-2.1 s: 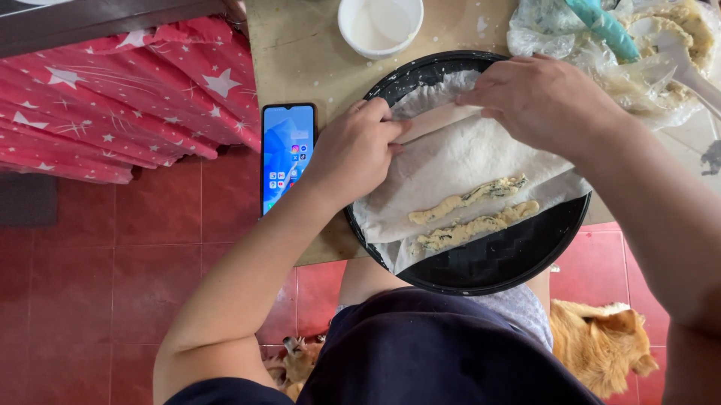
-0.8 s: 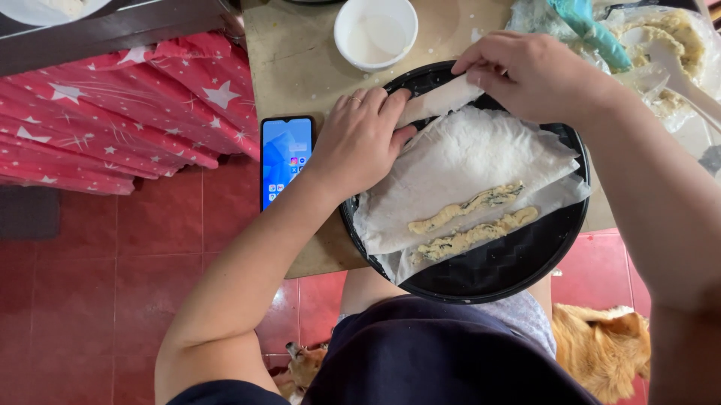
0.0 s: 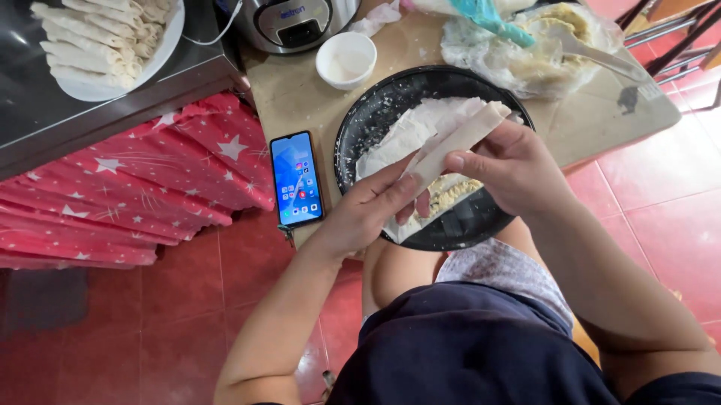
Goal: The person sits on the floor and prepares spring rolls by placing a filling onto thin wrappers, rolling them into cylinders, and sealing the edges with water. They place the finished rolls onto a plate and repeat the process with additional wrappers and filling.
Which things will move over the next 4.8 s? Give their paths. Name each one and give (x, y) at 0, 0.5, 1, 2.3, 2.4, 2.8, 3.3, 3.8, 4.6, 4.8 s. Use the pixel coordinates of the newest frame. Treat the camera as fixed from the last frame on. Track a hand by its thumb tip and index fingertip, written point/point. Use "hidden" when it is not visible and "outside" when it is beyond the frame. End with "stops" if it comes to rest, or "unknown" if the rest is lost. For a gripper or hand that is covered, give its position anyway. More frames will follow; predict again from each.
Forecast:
rolled white spring roll: (453, 147) (474, 187) (496, 173) (596, 258) (598, 247) (578, 292) (615, 257) (582, 266) (585, 244) (577, 237)
left hand: (412, 179)/(434, 148) (390, 137)/(404, 123) (368, 55)/(352, 51) (596, 356)/(627, 237) (588, 359)/(633, 252) (602, 285)/(605, 244) (602, 302)/(636, 265) (560, 287)/(549, 216) (540, 307)/(574, 279) (528, 333)/(557, 310)
right hand: (433, 171)/(430, 141) (490, 182)/(490, 163) (483, 180)/(485, 160) (553, 270)/(545, 257) (557, 276)/(548, 250) (550, 294)/(553, 285) (561, 274)/(561, 259) (581, 278)/(575, 255) (597, 249)/(596, 223) (598, 240)/(595, 214)

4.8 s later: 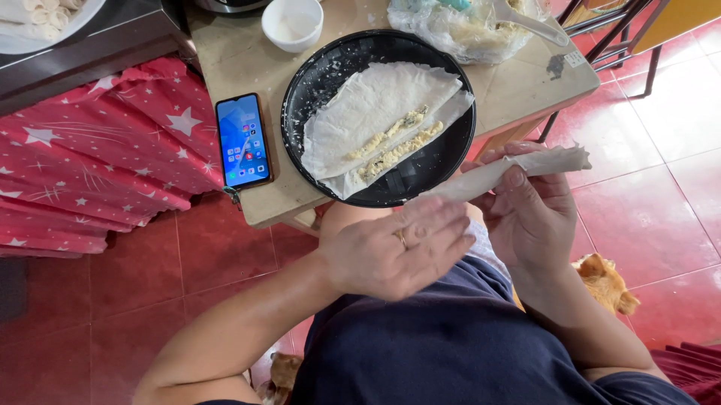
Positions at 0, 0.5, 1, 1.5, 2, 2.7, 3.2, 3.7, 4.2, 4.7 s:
rolled white spring roll: (496, 174) (472, 176) (473, 170) (486, 160) (463, 147) (450, 92) (446, 96) (456, 107) (430, 139) (418, 139)
left hand: (447, 259)/(473, 236) (443, 196)/(443, 171) (451, 190)/(456, 156) (457, 192)/(486, 154) (333, 87)/(343, 44) (338, 13)/outside (416, 196)/(425, 127) (429, 157)/(437, 94) (401, 182)/(412, 134) (384, 188)/(389, 170)
right hand: (512, 174)/(511, 152) (493, 173)/(486, 151) (475, 179)/(476, 150) (461, 180)/(472, 151) (470, 148)/(476, 121) (462, 95)/(466, 71) (447, 109)/(456, 79) (448, 127)/(456, 93) (427, 153)/(435, 111) (429, 122)/(444, 90)

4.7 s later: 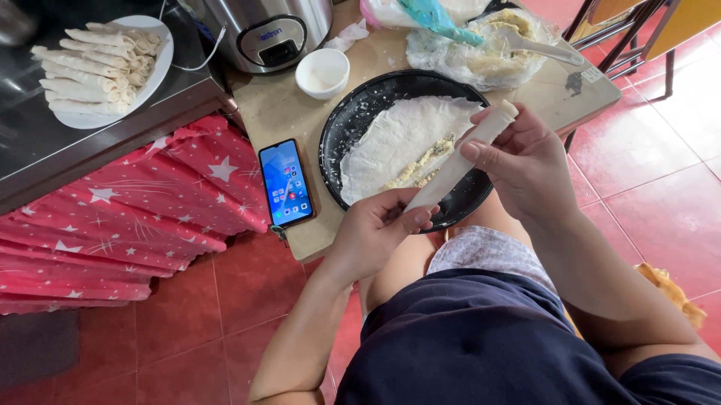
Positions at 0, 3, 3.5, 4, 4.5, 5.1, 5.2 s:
left hand: (429, 214)/(430, 197) (120, 23)/(115, 12) (360, 156)/(347, 130) (361, 137)/(359, 131) (363, 187)/(361, 176) (354, 174)/(349, 183) (353, 173)/(347, 176)
right hand: (465, 149)/(475, 119) (546, 138)/(549, 106) (446, 103)/(439, 86) (453, 100)/(457, 96) (482, 120)/(467, 113) (466, 110)/(466, 108) (461, 108)/(465, 106)

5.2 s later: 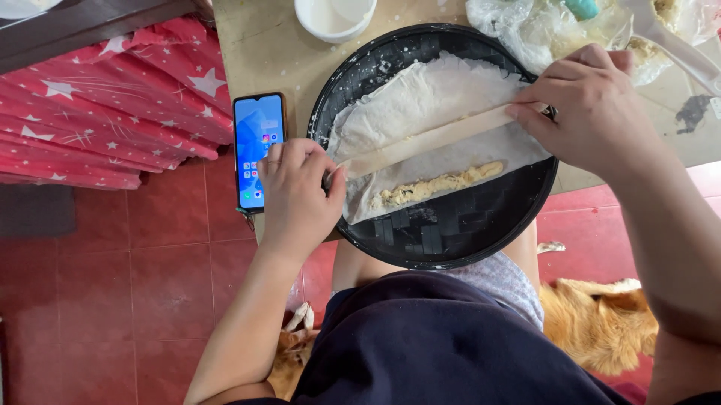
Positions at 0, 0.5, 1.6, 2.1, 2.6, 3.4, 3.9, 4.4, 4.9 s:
thin white spring roll wrapper with filling: (428, 137) (470, 112) (390, 127) (408, 137) (407, 136) (426, 131) (427, 133) (422, 123) (420, 123)
left hand: (341, 170)/(332, 174) (450, 136)/(470, 121) (447, 139)/(449, 139) (336, 184)/(333, 166) (339, 174)/(336, 175) (386, 164)/(384, 145) (365, 168)/(390, 151) (350, 143)/(387, 142) (369, 143)/(346, 119)
right hand: (512, 107)/(518, 104) (512, 109)/(520, 92) (492, 125)/(494, 101) (482, 124)/(476, 116) (486, 122)/(478, 120) (481, 126)/(477, 117) (474, 124)/(468, 115) (473, 91)/(459, 101) (473, 95)/(465, 81)

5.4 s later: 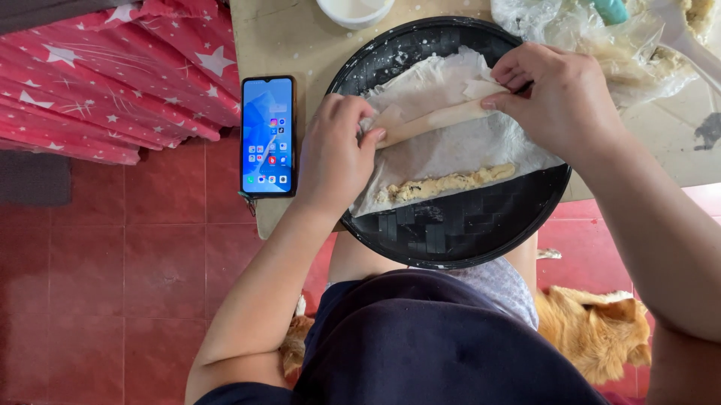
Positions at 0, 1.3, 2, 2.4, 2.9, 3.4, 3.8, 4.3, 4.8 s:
thin white spring roll wrapper with filling: (434, 118) (432, 119) (431, 119) (431, 114) (430, 103) (421, 101) (425, 98) (423, 102) (422, 104)
left hand: (379, 131)/(368, 122) (376, 146)/(407, 121) (374, 140)/(420, 115) (347, 138)/(371, 140) (350, 122)/(368, 131) (359, 115)/(368, 120) (360, 115)/(363, 116) (387, 14)/(355, 29) (353, 27)/(352, 37)
right hand: (486, 103)/(498, 77) (498, 116)/(469, 101) (500, 108)/(451, 110) (507, 82)/(465, 101) (507, 70)/(469, 83) (456, 114)/(438, 80) (388, 177)/(392, 109) (388, 181)/(391, 112) (387, 186)/(392, 111)

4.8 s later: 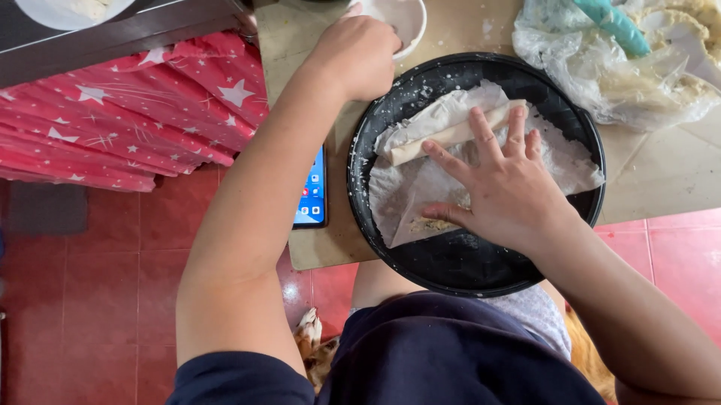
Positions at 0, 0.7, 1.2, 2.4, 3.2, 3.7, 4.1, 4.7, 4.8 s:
left hand: (379, 61)/(377, 70) (410, 112)/(434, 94) (455, 92)/(473, 85) (375, 136)/(376, 147) (395, 133)/(410, 121) (391, 105)/(409, 81) (392, 118)/(414, 101) (422, 98)/(435, 99) (421, 84)/(440, 77)

